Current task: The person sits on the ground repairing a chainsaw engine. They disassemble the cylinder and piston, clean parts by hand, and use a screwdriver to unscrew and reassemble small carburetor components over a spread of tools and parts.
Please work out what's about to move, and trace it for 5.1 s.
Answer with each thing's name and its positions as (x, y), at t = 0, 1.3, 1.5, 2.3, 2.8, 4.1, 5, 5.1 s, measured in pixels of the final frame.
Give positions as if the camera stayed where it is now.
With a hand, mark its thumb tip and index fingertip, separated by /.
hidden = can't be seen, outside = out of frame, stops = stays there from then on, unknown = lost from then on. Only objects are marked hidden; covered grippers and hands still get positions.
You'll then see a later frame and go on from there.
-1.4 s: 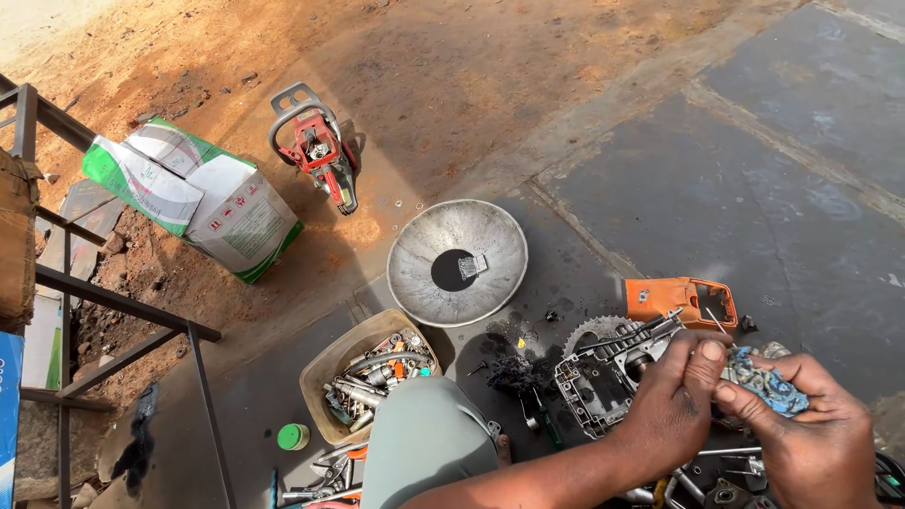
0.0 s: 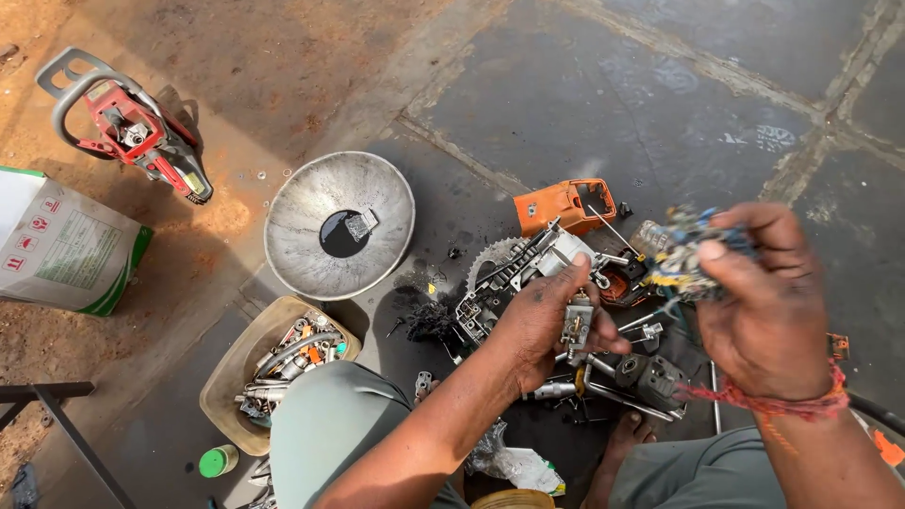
small metal carburetor body: (577, 322) (565, 312) (559, 318) (561, 308) (554, 296) (574, 274) (532, 257) (540, 257)
dirty blue rag: (693, 252) (571, 282) (571, 299) (607, 296) hidden (616, 269) (578, 295) (566, 295)
left hand: (576, 256)/(593, 298) (545, 243)/(578, 288) (557, 251)/(577, 291) (565, 248)/(578, 291) (554, 243)/(571, 271) (552, 244)/(570, 258) (558, 251)/(543, 237) (544, 247)/(540, 237)
right hand: (695, 258)/(709, 249) (601, 293)/(592, 279) (583, 327)/(571, 310) (581, 311)/(585, 294) (574, 317)/(560, 303) (596, 257)/(608, 250) (548, 299)/(565, 288) (543, 303)/(567, 302)

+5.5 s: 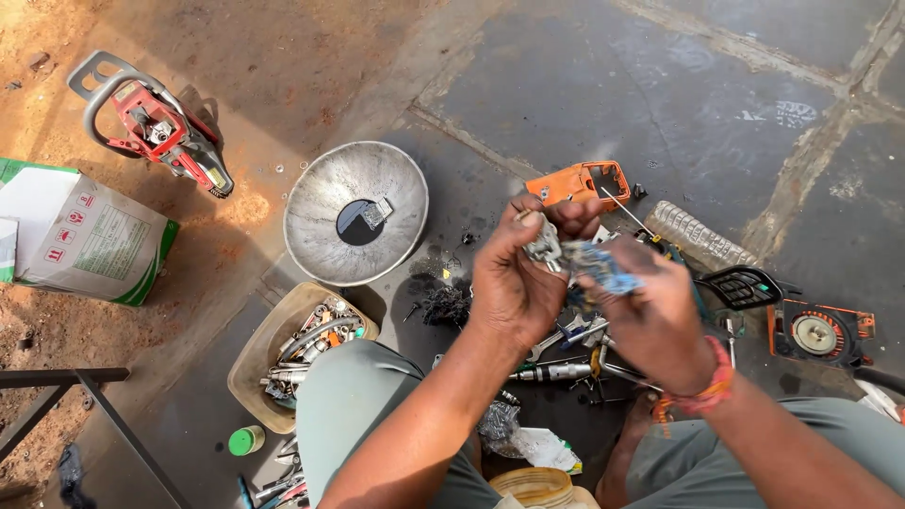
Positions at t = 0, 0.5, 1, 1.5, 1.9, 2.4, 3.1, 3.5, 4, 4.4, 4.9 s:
small metal carburetor body: (544, 243) (566, 244) (574, 287) (538, 271) (512, 260) (501, 268) (443, 222) (464, 234) (471, 232) (479, 231) (502, 239)
dirty blue rag: (600, 266) (555, 288) (669, 251) (581, 367) (546, 413) stops
silver impact driver: (554, 372) (554, 372) (554, 372) (554, 372) (554, 372) (522, 349) (534, 344) (476, 343) (465, 344) (485, 338) (454, 321)
left hand: (538, 222)/(538, 207) (548, 215)/(558, 223) (582, 229)/(593, 249) (674, 379)/(688, 379) (546, 266)/(532, 234) (537, 286)/(515, 242) (487, 228)/(451, 189) (492, 247)/(463, 200) (504, 240)/(471, 207) (492, 239)/(468, 205) (513, 248)/(494, 214)
right hand: (595, 277)/(600, 262) (570, 305)/(567, 253) (664, 259)/(644, 234) (543, 396)/(532, 388) (570, 388)/(563, 377) (549, 382)/(542, 367) (630, 345)/(619, 311) (600, 353)/(588, 301) (603, 367)/(573, 307) (565, 371)/(557, 304) (565, 368)/(567, 380)

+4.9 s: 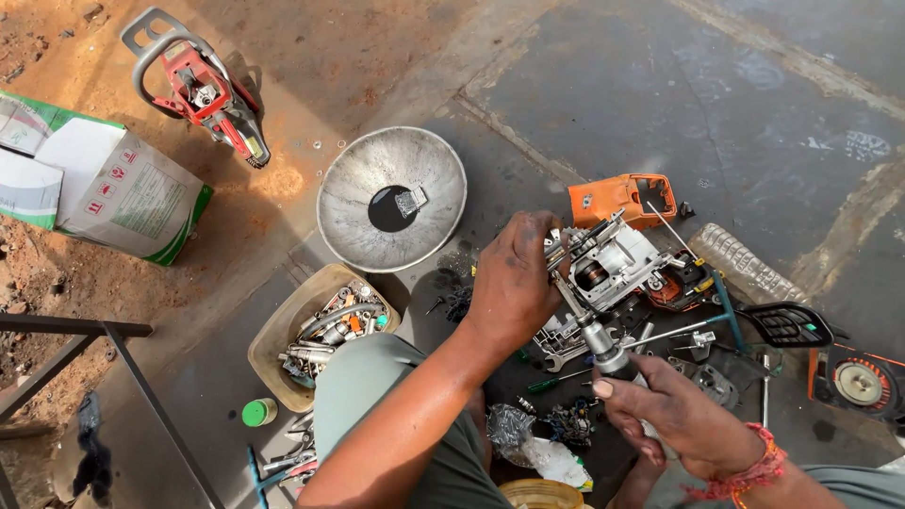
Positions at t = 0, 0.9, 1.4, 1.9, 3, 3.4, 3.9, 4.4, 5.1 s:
small metal carburetor body: (556, 252) (522, 237) (502, 231) (486, 238) (385, 441) (315, 369) (557, 278) (629, 312) (624, 324)
silver impact driver: (614, 362) (687, 290) (651, 352) (565, 416) hidden hidden hidden (615, 439) (615, 439)
thick dark green screwdriver: (512, 354) (512, 354) (512, 354) (512, 354) (503, 339) (500, 335) (543, 383) outside (758, 384)
left hand: (566, 261)/(552, 226) (553, 262)/(556, 234) (533, 258)/(535, 232) (500, 230)/(499, 215) (393, 444)/(395, 435) (314, 361)/(316, 353) (589, 290)/(585, 273) (665, 333)/(655, 313) (644, 334)/(639, 306)
right hand: (602, 389)/(601, 402) (739, 300)/(722, 274) (651, 390)/(636, 358) (590, 436)/(594, 419) (518, 373)/(533, 359) (542, 372)/(539, 354) (566, 415)/(559, 392) (829, 357)/outside (795, 367)/(857, 347)

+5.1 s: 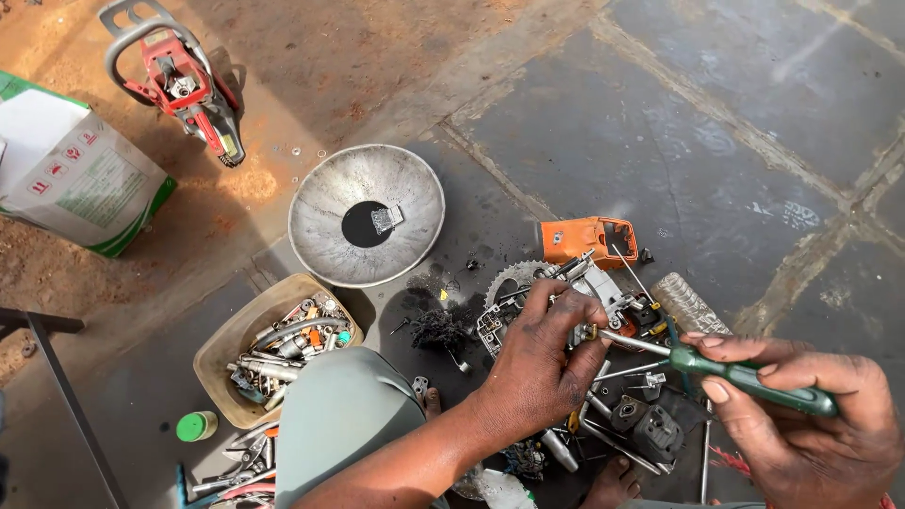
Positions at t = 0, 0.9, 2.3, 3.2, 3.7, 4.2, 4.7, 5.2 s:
small metal carburetor body: (583, 332) (580, 329) (576, 328) (603, 352) stops
thick dark green screwdriver: (714, 369) (677, 349) (685, 340) (660, 353) (664, 357) (663, 361) (667, 365) (715, 366)
small carburetor cover plate: hidden hidden hidden hidden hidden hidden (625, 354) (658, 340)
left hand: (600, 342)/(597, 317) (596, 339)/(595, 314) (588, 336)/(585, 313) (611, 383)/(624, 329) (617, 381)/(613, 317) (608, 382)/(610, 322) (608, 382)/(611, 319) (617, 383)/(617, 323)
right hand: (724, 376)/(774, 358) (723, 377)/(752, 303) (715, 369)/(748, 304) (629, 354)/(629, 338) (617, 362)/(626, 340) (612, 373)/(626, 350) (615, 372)/(628, 349) (654, 365)/(667, 345)

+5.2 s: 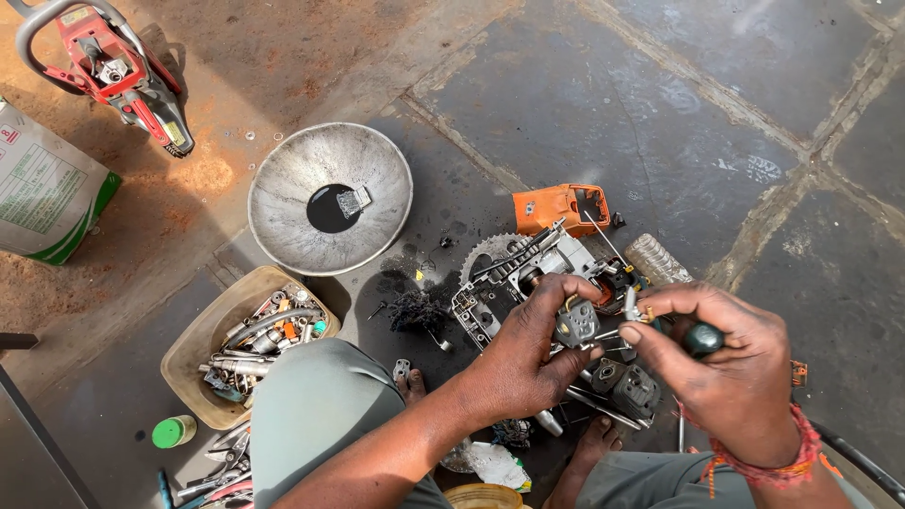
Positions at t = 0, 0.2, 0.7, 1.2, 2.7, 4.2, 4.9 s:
small metal carburetor body: (575, 324) (581, 333) (578, 331) (545, 270) (508, 252) (499, 253) (505, 272)
thick dark green screwdriver: (693, 336) (717, 333) (716, 336) (699, 324) (608, 241) hidden hidden
small carburetor cover plate: (633, 307) (650, 305) (646, 312) (652, 323) (588, 241) hidden hidden
left hand: (595, 353)/(592, 293) (602, 369)/(603, 299) (598, 369)/(596, 296) (571, 303)/(556, 240) (533, 283)/(518, 219) (524, 287)/(511, 223) (528, 303)/(518, 239)
right hand: (630, 332)/(643, 311) (652, 328)/(660, 310) (651, 336)/(655, 317) (684, 317)/(662, 306) (586, 250)/(597, 237) (582, 354)/(579, 350) (479, 397)/(477, 393)

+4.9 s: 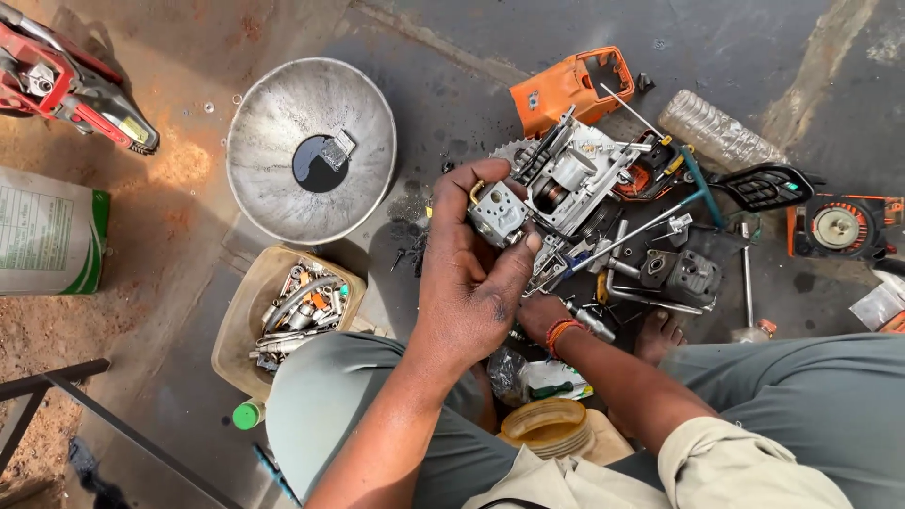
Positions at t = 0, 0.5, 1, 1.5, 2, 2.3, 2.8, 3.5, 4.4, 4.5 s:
small metal carburetor body: (498, 213) (506, 214) (543, 194) (500, 180) (505, 182) (518, 183) (536, 197) hidden (560, 244) (568, 257)
long thin green screwdriver: hidden hidden (679, 253) (684, 278) (686, 196) (742, 183) (714, 293) (607, 311) (831, 362) (860, 348)
left hand: (534, 242)/(504, 167) (543, 244)/(512, 167) (560, 218)/(527, 153) (531, 206)/(495, 137) (536, 203)/(497, 135) (546, 208)/(509, 138) (546, 227)/(530, 153) (598, 261)/(568, 179) (585, 279)/(573, 208) (596, 292)/(587, 219)
right hand: (525, 318)/(523, 313) (499, 351)/(483, 332) (691, 279)/(704, 252) (679, 300)/(685, 290) (712, 177)/(685, 180) (852, 149)/(759, 183) (746, 331)/(736, 257) (578, 308)/(552, 284) (704, 337)/(649, 292) (722, 316)/(669, 276)

